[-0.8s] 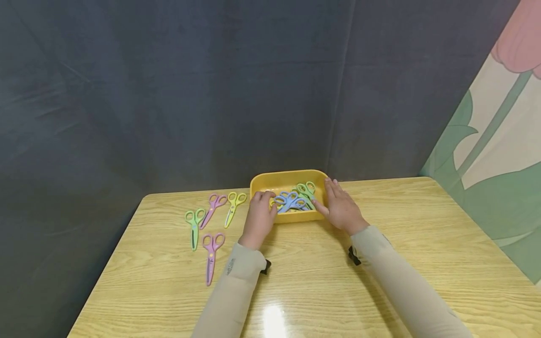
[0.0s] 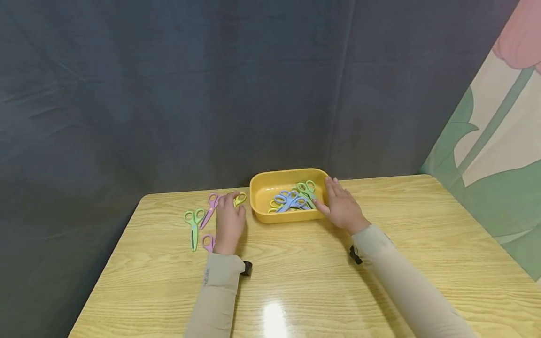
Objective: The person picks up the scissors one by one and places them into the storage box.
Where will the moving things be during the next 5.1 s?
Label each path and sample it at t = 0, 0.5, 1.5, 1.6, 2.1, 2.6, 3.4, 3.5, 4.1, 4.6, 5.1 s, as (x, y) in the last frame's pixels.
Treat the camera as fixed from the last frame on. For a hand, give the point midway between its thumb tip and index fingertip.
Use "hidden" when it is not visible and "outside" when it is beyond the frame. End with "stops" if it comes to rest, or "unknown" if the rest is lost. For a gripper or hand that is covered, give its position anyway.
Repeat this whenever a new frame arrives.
yellow scissors: (236, 204) (236, 204) (232, 206) (232, 206) (234, 206) (236, 205) (237, 202) (237, 201) (235, 195) (239, 189) (242, 184)
left hand: (246, 199) (236, 208) (234, 215) (234, 215) (234, 217) (234, 216) (239, 215) (239, 215) (237, 209) (239, 203) (241, 200)

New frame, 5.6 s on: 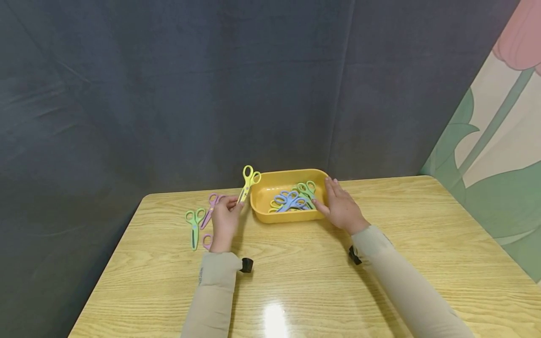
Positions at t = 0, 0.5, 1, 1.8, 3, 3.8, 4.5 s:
yellow scissors: (247, 186) (252, 187) (255, 188) (262, 189) (276, 188) (277, 192) (278, 194)
left hand: (247, 201) (251, 201) (255, 201) (262, 201) (274, 195) (276, 202) (278, 205)

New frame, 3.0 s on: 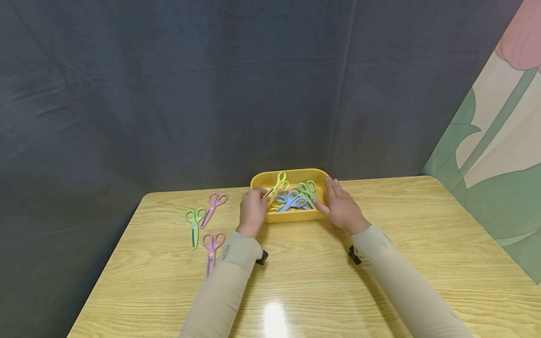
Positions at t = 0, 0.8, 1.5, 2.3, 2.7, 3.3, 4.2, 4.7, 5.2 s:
left hand: (275, 195) (276, 201) (278, 204) (278, 206) (279, 203) (280, 199) (271, 203) (253, 210) (239, 219)

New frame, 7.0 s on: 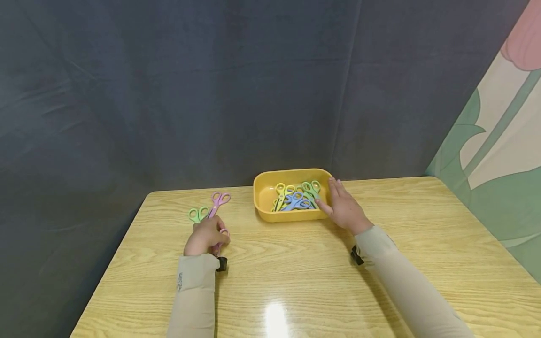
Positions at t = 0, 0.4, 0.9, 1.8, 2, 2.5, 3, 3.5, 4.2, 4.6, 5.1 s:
pink scissors: (218, 248) (224, 248) (231, 237) (235, 231) (236, 226) (238, 217) (243, 212) (252, 206) (261, 202) (265, 199) (271, 197)
left hand: (231, 236) (230, 229) (233, 222) (230, 212) (230, 209) (229, 203) (231, 200) (238, 198) (249, 199) (254, 199) (262, 194)

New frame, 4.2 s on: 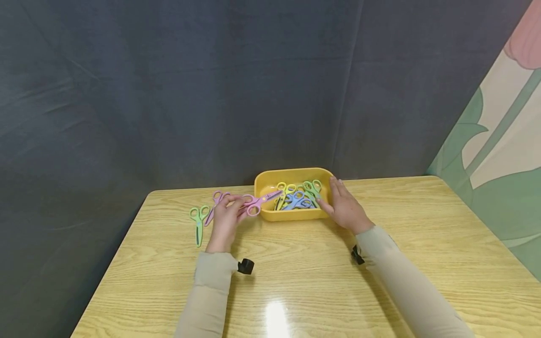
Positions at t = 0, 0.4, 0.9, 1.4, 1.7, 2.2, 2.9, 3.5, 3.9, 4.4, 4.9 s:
pink scissors: (261, 201) (265, 198) (271, 196) (275, 194) (276, 195) stops
left hand: (250, 199) (255, 198) (263, 193) (268, 190) (270, 190) (272, 188) (275, 194) stops

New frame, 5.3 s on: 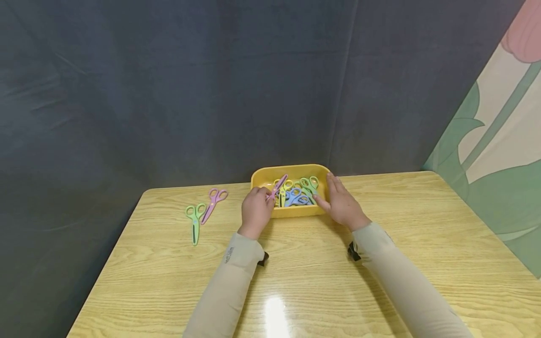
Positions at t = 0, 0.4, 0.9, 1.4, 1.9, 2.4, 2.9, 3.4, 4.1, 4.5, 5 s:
left hand: (278, 197) (275, 198) (262, 199) (235, 198) (210, 207) (203, 216) (197, 219) (197, 227) stops

